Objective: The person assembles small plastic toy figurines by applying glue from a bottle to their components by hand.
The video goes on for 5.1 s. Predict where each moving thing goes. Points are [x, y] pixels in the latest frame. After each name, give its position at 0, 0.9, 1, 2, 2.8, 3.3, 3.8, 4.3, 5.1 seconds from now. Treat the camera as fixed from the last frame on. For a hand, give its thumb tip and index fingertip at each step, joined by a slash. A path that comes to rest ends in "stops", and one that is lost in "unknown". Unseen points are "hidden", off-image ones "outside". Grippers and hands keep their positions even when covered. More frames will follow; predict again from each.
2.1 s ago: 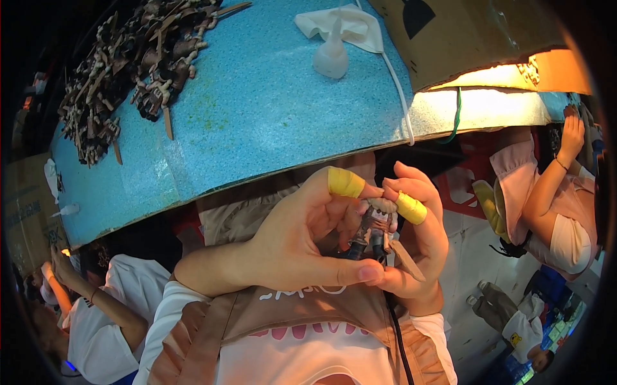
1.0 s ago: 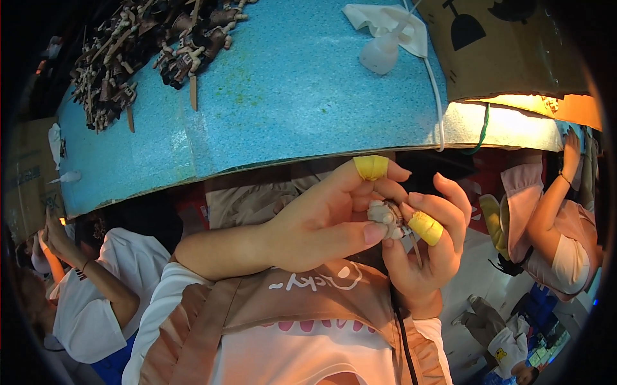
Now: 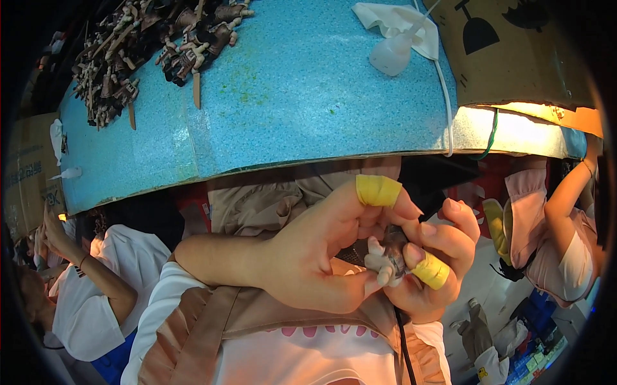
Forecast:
translucent glue bottle: [390, 55] [390, 55] [390, 55] [390, 55] [390, 55] [390, 55] [390, 55] [437, 109] [427, 319]
toy warrior figurine with sword: [389, 258] [391, 236] [390, 236] [390, 267] [389, 249] [294, 109] outside hidden hidden
toy warrior figurine with sword: hidden hidden hidden hidden hidden hidden hidden outside [363, 175]
left hand: [373, 285]/[409, 208] [381, 248]/[403, 188] [381, 248]/[403, 187] [374, 295]/[413, 220] [378, 269]/[405, 190] [301, 77]/[313, 73] outside outside [363, 210]/[374, 157]
right hand: [380, 255]/[398, 253] [384, 243]/[401, 225] [384, 242]/[401, 225] [367, 273]/[400, 267] [375, 251]/[401, 242] [421, 186]/[446, 148] [386, 125]/[399, 86] [408, 132]/[418, 111] [425, 324]/[459, 321]

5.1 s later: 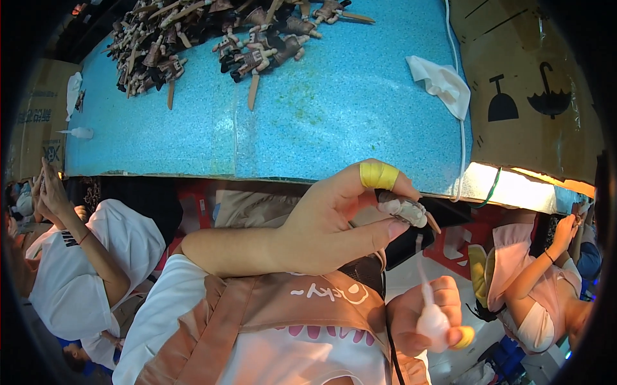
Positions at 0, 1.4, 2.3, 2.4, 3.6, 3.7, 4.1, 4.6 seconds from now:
translucent glue bottle: [433, 325] [423, 312] [430, 312] [430, 311] [425, 310] [438, 310] [436, 135] [426, 124]
toy warrior figurine with sword: [400, 207] [397, 205] [390, 197] [389, 197] [387, 193] [390, 192] [368, 178] [370, 177]
left hand: [392, 235]/[413, 195] [385, 228]/[406, 197] [386, 223]/[402, 184] [386, 223]/[402, 184] [389, 222]/[400, 174] [390, 221]/[403, 174] [365, 205]/[369, 158] [367, 200]/[373, 157]
right hand: [426, 333]/[454, 331] [415, 328]/[438, 319] [419, 332]/[443, 322] [419, 331]/[443, 320] [409, 335]/[431, 319] [423, 336]/[465, 308] [417, 147]/[442, 128] [523, 153]/[525, 151]

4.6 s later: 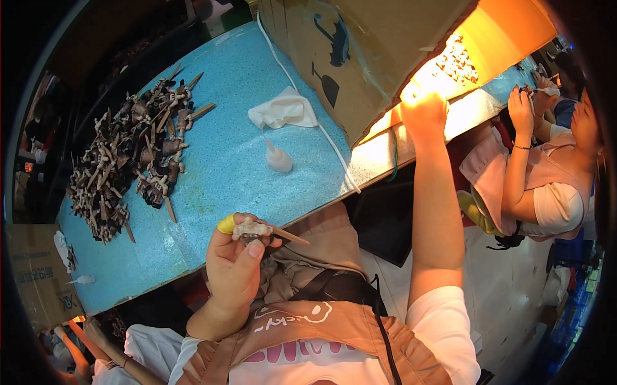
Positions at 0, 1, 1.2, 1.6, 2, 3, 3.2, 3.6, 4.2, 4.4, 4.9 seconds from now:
toy warrior figurine with sword: [252, 231] [302, 254] [307, 257] [310, 258] [308, 266] [317, 254] [317, 258] [314, 263] stops
small beige collar and neck piece: hidden [324, 245] [330, 249] [326, 261] [315, 273] [316, 236] [316, 241] [314, 245] [316, 248] [312, 248] [319, 247]
left hand: [257, 248]/[247, 216] [310, 271]/[303, 243] [309, 278]/[307, 241] [308, 279]/[312, 241] [302, 282]/[307, 253] [314, 286]/[309, 222] [316, 291]/[314, 230] [313, 297]/[309, 233] [319, 307]/[313, 238] [315, 312]/[312, 238] [318, 307]/[316, 232]
right hand: [416, 93]/[417, 90] [321, 257]/[332, 247] [322, 268]/[340, 248] [321, 262]/[333, 259] [323, 273]/[326, 259] [316, 290]/[323, 228] [319, 291]/[325, 229] [319, 298]/[322, 235] [321, 300]/[322, 236] [322, 304]/[322, 234] [319, 305]/[322, 231]

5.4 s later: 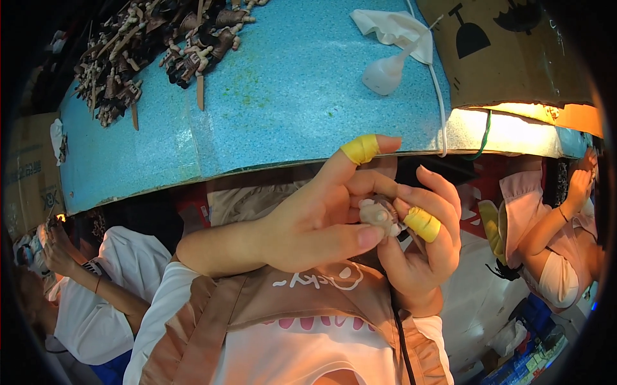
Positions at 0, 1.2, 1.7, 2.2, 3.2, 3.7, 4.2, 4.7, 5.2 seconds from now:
translucent glue bottle: [384, 75] [384, 75] [384, 75] [398, 90] [427, 296] [426, 289] [439, 282] [438, 287] [433, 292]
toy warrior figurine with sword: [382, 216] [341, 202] hidden hidden hidden hidden hidden hidden hidden
toy warrior figurine with sword: [191, 65] [191, 65] [201, 76] [215, 91] [370, 176] [370, 172] [370, 167] [361, 173] [363, 172]
small beige collar and neck piece: [379, 219] [350, 208] hidden hidden hidden hidden hidden hidden hidden
left hand: [375, 239]/[390, 140] [345, 211]/[359, 108] [203, 19]/outside [241, 108]/[229, 72] [372, 200]/[380, 158] [372, 197]/[380, 157] [373, 195]/[381, 152] [366, 201]/[377, 155] [366, 199]/[373, 153]
right hand: [381, 220]/[400, 204] [417, 224]/[418, 199] [405, 178]/[421, 145] [390, 106]/[410, 78] [432, 314]/[446, 296] [435, 311]/[444, 293] [449, 307]/[454, 290] [439, 316]/[443, 294] [437, 316]/[444, 297]

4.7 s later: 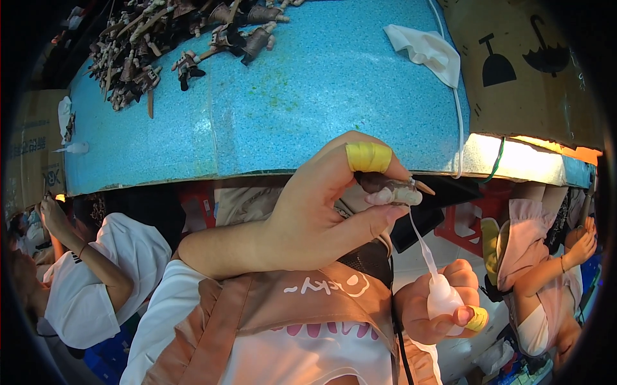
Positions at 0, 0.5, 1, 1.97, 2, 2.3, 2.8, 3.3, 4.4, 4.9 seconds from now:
translucent glue bottle: [444, 302] [440, 306] [440, 303] [430, 99] stops
toy warrior figurine with sword: [388, 190] [389, 190] [386, 191] [358, 154] [365, 158] [368, 173] [405, 229] [400, 233] [393, 235] [406, 226]
small beige collar and neck piece: hidden hidden hidden hidden hidden hidden [433, 230] [421, 230] [395, 241] [421, 213]
left hand: [386, 216]/[403, 174] [385, 214]/[400, 172] [386, 217]/[398, 172] [353, 174]/[356, 128] [357, 179]/[363, 131] [356, 192]/[364, 146] [393, 245]/[407, 205] [387, 241]/[413, 206] [379, 242]/[401, 212] [391, 242]/[417, 187]
right hand: [442, 328]/[446, 309] [441, 328]/[447, 312] [442, 318]/[446, 308] [519, 114]/[522, 125] [519, 109]/[519, 123] [530, 120]/[530, 119] [414, 239]/[443, 232] [403, 242]/[427, 240] [403, 236]/[417, 235] [415, 226]/[428, 210]

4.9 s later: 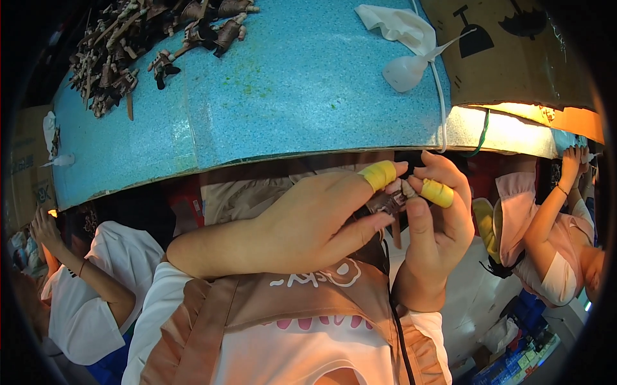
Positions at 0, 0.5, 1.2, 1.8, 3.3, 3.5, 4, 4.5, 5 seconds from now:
translucent glue bottle: [405, 72] [405, 72] [405, 72] [405, 72] [405, 72] [405, 72] [405, 72] [409, 73] [445, 112]
toy warrior figurine with sword: [390, 200] [387, 194] [394, 214] [393, 218] [368, 231] [369, 228] [350, 185] hidden hidden
toy warrior figurine with sword: [163, 67] [163, 67] [163, 67] [163, 67] [163, 67] [163, 67] [163, 67] [163, 67] [173, 91]
small beige collar and neck piece: [407, 189] [402, 181] [399, 192] [403, 196] [373, 247] [375, 242] [342, 183] hidden hidden
left hand: [378, 221]/[400, 162] [376, 211]/[388, 159] [382, 272]/[389, 182] [366, 265]/[389, 181] [365, 248]/[395, 209] [368, 245]/[391, 205] [343, 200]/[350, 122] unknown
right hand: [402, 203]/[415, 186] [373, 249]/[406, 180] [392, 278]/[401, 174] [397, 287]/[410, 175] [372, 242]/[392, 198] [379, 234]/[391, 199] [436, 162]/[478, 122] [397, 79]/[424, 51] [431, 121]/[457, 92]

